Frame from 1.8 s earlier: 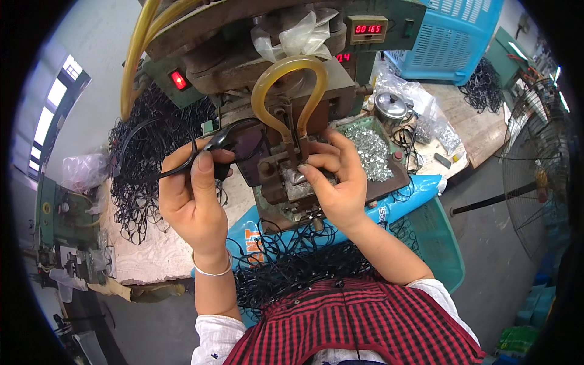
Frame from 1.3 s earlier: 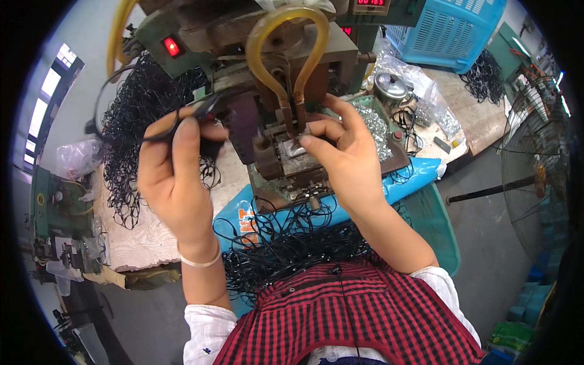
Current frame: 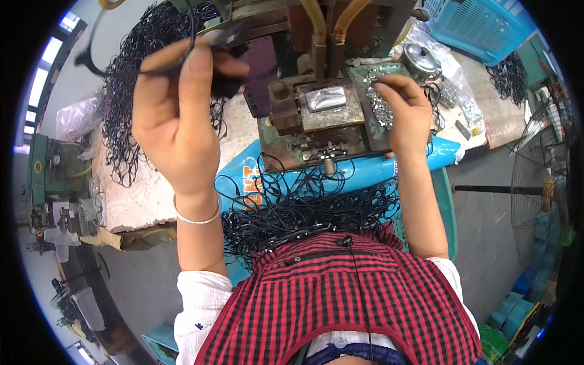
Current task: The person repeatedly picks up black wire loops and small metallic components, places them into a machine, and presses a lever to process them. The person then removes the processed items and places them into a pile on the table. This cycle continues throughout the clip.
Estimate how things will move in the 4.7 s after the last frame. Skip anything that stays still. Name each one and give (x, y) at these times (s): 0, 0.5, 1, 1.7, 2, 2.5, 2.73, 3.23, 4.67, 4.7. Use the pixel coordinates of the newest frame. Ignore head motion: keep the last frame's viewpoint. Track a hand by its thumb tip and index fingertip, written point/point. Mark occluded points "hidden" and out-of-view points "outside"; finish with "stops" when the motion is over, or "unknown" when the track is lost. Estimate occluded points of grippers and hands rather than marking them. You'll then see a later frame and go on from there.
black eyeglass frame: (178, 50) (177, 56) (326, 177) (337, 152) (337, 152) (337, 152) (337, 152) hidden hidden hidden
black eyeglass frame: hidden hidden hidden hidden (204, 129) (204, 129) (198, 127) (256, 116) (337, 154) (337, 154)
left hand: (197, 56)/(202, 45) (184, 60)/(189, 46) (310, 147)/(333, 157) (316, 217)/(324, 198) (226, 249)/(221, 241) (195, 150)/(193, 142) (170, 132)/(170, 128) (237, 122)/(230, 115) (191, 130)/(192, 137) (188, 131)/(189, 137)
right hand: (376, 87)/(377, 78) (318, 95)/(333, 62) (388, 109)/(390, 96) (394, 88)/(396, 80) (383, 90)/(384, 82) (369, 95)/(369, 80) (333, 90)/(344, 58) (364, 105)/(366, 78) (389, 107)/(389, 99) (381, 103)/(380, 93)

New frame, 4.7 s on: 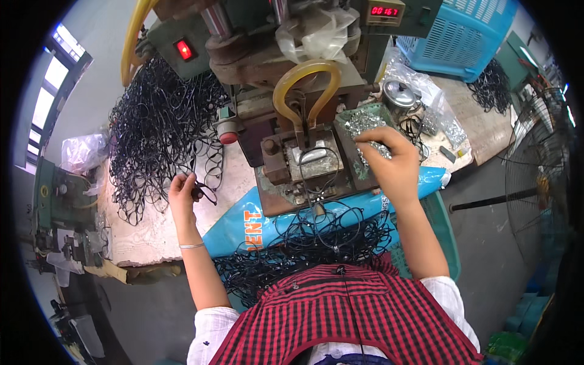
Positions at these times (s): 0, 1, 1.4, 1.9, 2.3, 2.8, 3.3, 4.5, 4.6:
black eyeglass frame: (199, 185) (327, 189) (334, 188) (324, 196) (324, 196) hidden hidden hidden hidden
black eyeglass frame: hidden hidden hidden hidden (203, 161) (185, 126) (326, 196) (321, 197) (319, 196)
left hand: (193, 175)/(194, 181) (306, 205)/(312, 203) (318, 208)/(321, 206) (205, 148)/(205, 143) (201, 150)/(199, 150) (195, 158)/(165, 151) (308, 223)/(303, 231) (309, 211)/(294, 218) (308, 222)/(298, 223)
right hand: (362, 147)/(361, 138) (376, 148)/(381, 143) (380, 140)/(381, 135) (373, 139)/(373, 133) (352, 142)/(348, 136) (312, 145)/(319, 118) (380, 154)/(384, 144) (377, 152)/(377, 145) (363, 152)/(363, 144)

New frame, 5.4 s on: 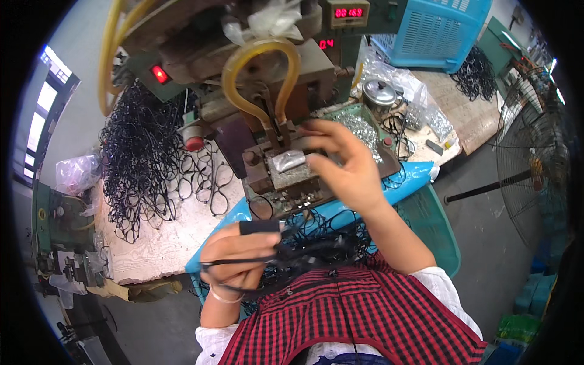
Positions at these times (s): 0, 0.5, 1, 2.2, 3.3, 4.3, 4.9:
black eyeglass frame: (269, 260) (309, 189) (315, 198) hidden hidden hidden hidden
black eyeglass frame: hidden hidden hidden (198, 220) (321, 195) hidden hidden
black eyeglass frame: hidden hidden hidden hidden hidden (169, 190) (305, 197)
left hand: (272, 255)/(269, 255) (289, 215)/(300, 209) (195, 189)/(194, 185) (182, 219)/(198, 209) (261, 290)/(260, 277) (167, 182)/(171, 163) (287, 193)/(308, 198)
right hand: (314, 157)/(315, 127) (358, 143)/(360, 139) (357, 137)/(357, 133) (293, 162)/(293, 126) (353, 145)/(353, 140) (290, 152)/(295, 116) (360, 148)/(364, 143)

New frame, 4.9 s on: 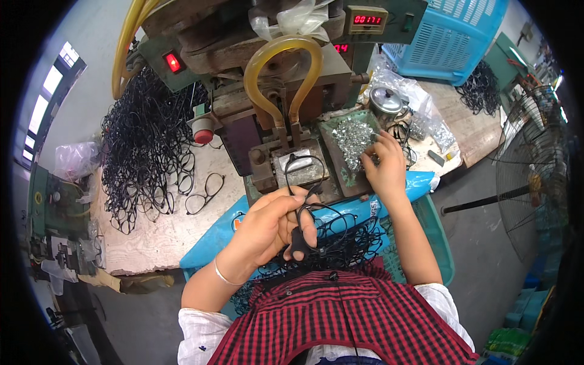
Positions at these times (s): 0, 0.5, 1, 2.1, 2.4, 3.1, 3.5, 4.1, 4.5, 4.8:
black eyeglass frame: (308, 199) (316, 201) (322, 200) hidden hidden hidden hidden hidden hidden hidden
black eyeglass frame: (204, 193) (204, 193) (201, 194) (275, 193) (313, 196) (312, 203) (312, 203) hidden hidden hidden
black eyeglass frame: hidden hidden hidden hidden hidden hidden (187, 185) (183, 144) (311, 197) (310, 195)
black eyeglass frame: hidden hidden hidden hidden hidden hidden (208, 194) (225, 194) stops
left hand: (294, 194)/(315, 200) (283, 212)/(296, 213) (209, 200)/(205, 196) (269, 209)/(270, 210) (303, 214)/(302, 216) (198, 168)/(191, 165) (186, 182)/(187, 188) (206, 163)/(186, 158) (303, 212)/(302, 216) (304, 217)/(301, 215)
right hand: (366, 155)/(370, 150) (374, 144)/(375, 139) (375, 151)/(377, 146) (343, 151)/(342, 138) (348, 146)/(350, 140) (360, 142)/(362, 139) (325, 148)/(326, 138) (300, 162)/(310, 121) (353, 151)/(359, 143) (344, 152)/(345, 144)

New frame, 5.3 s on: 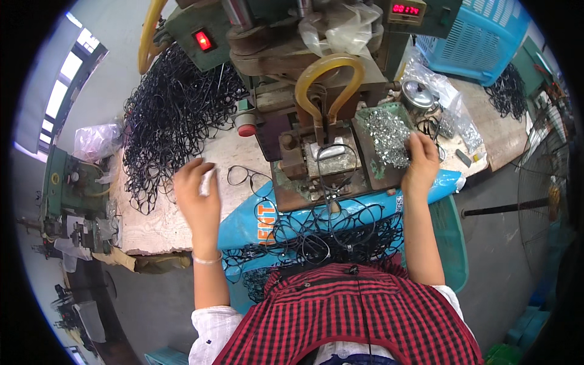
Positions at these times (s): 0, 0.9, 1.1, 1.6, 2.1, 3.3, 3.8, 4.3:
black eyeglass frame: (248, 179) (217, 109) (225, 111) (341, 186) (351, 186) hidden hidden hidden
left hand: (214, 174)/(211, 168) (222, 136)/(206, 129) (227, 126)/(211, 120) (331, 204)/(331, 204) (310, 211)/(316, 205) (191, 161)/(190, 151) (194, 145)/(194, 134) (210, 190)/(212, 186)
right hand: (412, 135)/(413, 130) (327, 143)/(339, 109) (326, 144)/(341, 110) (399, 145)/(403, 139) (399, 131)/(399, 123) (323, 144)/(340, 104) (396, 161)/(400, 147) (394, 145)/(397, 144)

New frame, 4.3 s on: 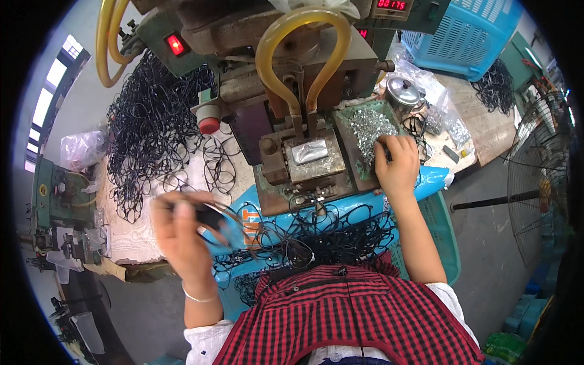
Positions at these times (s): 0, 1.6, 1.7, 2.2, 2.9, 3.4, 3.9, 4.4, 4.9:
black eyeglass frame: (233, 228) (328, 192) (328, 192) hidden hidden hidden hidden hidden hidden
brown eyeglass frame: (242, 228) (364, 226) (356, 223) (316, 255) (223, 131) (327, 201) (323, 201) stops
left hand: (188, 201)/(191, 197) (342, 246)/(352, 202) (337, 238)/(355, 212) (324, 257)/(331, 247) (210, 130)/(189, 122) (311, 208)/(312, 210) (306, 225)/(311, 214) (183, 173)/(167, 183) (183, 186)/(183, 180)
right hand: (379, 144)/(381, 143) (372, 144)/(374, 136) (345, 134)/(347, 121) (311, 139)/(323, 107) (307, 146)/(322, 109) (379, 143)/(384, 137) (373, 123)/(371, 115) (373, 136)/(374, 130) (319, 142)/(324, 116)

